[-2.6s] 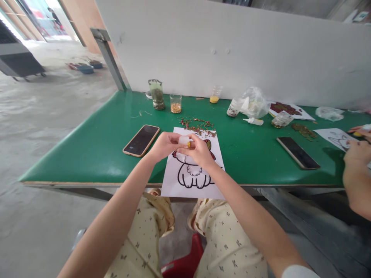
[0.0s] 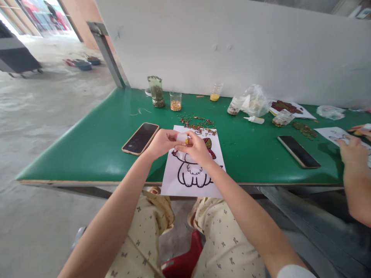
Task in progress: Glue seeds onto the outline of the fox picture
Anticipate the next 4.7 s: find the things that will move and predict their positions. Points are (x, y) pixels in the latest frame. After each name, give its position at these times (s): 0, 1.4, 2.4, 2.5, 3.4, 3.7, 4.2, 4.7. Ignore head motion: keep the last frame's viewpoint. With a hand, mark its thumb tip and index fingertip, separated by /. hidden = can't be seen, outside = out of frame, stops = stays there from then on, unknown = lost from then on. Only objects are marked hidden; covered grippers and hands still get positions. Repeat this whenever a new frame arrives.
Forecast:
small white glue bottle with yellow label: (183, 139) (181, 138) (180, 138) (181, 139) (185, 140) (186, 141) (189, 141) (191, 141)
right hand: (174, 147)/(182, 140) (172, 147)/(179, 137) (171, 148)/(179, 138) (171, 147)/(179, 138) (175, 150)/(182, 140) (177, 150)/(184, 142) (181, 150)/(187, 142) (181, 151)/(188, 142)

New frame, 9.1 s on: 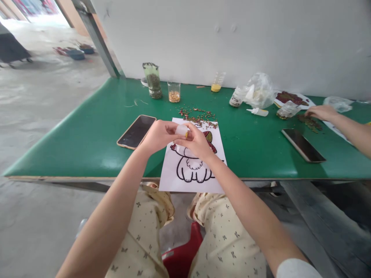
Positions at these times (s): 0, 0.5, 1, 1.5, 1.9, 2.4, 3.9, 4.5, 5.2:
small white glue bottle with yellow label: (183, 131) (186, 126) (191, 122) (227, 114) (232, 119) (231, 117) (227, 118) stops
left hand: (185, 137)/(183, 136) (186, 129)/(188, 125) (184, 123)/(193, 119) (157, 114)/(159, 94) (157, 118)/(166, 112) (157, 123)/(168, 129) (161, 127)/(172, 134) (163, 130)/(172, 129) (156, 126)/(165, 126)
right hand: (173, 142)/(180, 131) (184, 136)/(191, 126) (193, 118)/(183, 123) (222, 120)/(224, 116) (226, 125)/(229, 123) (228, 127)/(234, 124) (216, 128)/(214, 129) (201, 130)/(201, 131) (183, 146)/(181, 148)

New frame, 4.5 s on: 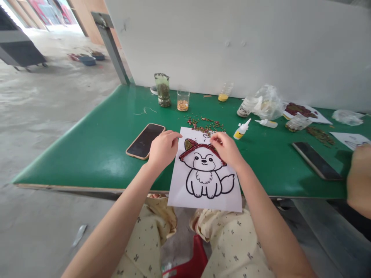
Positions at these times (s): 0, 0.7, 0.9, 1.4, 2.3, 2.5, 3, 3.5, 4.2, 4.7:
left hand: (173, 141)/(182, 139) (167, 136)/(176, 136) (168, 137)/(177, 137) (167, 139)/(178, 138) stops
right hand: (212, 141)/(211, 142) (193, 157)/(190, 159) (192, 157)/(190, 160) (189, 158)/(185, 161) (186, 158)/(185, 162) (186, 157)/(185, 162) (187, 158)/(185, 160) (214, 135)/(211, 136) (215, 137)/(210, 136) (210, 138)/(209, 139)

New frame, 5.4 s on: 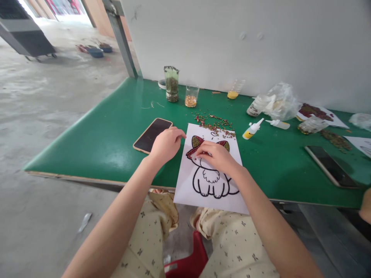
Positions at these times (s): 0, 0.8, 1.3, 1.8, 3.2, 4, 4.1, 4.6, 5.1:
left hand: (178, 137)/(185, 139) (179, 137)/(187, 140) (180, 138)/(187, 141) (180, 141)/(187, 141) (182, 144)/(187, 143) (183, 144)/(187, 143) unknown
right hand: (198, 155)/(196, 157) (195, 156)/(194, 159) (195, 155)/(194, 159) (195, 155)/(194, 158) (196, 157)/(191, 158) (195, 157)/(188, 159) (195, 157)/(189, 159) (199, 156)/(193, 157) (197, 159)/(192, 162)

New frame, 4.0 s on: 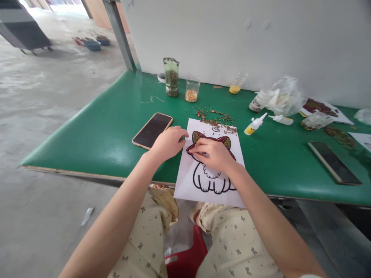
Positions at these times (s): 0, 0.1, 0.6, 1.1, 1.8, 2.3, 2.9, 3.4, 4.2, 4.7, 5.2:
right hand: (195, 152)/(188, 154) (195, 153)/(189, 155) (200, 152)/(193, 153) (197, 154)/(192, 157) (235, 126)/(232, 118) (216, 124)/(216, 126) (210, 130)/(208, 133) (199, 153)/(199, 156) (202, 152)/(199, 156) (199, 152)/(196, 156) (198, 152)/(195, 156)

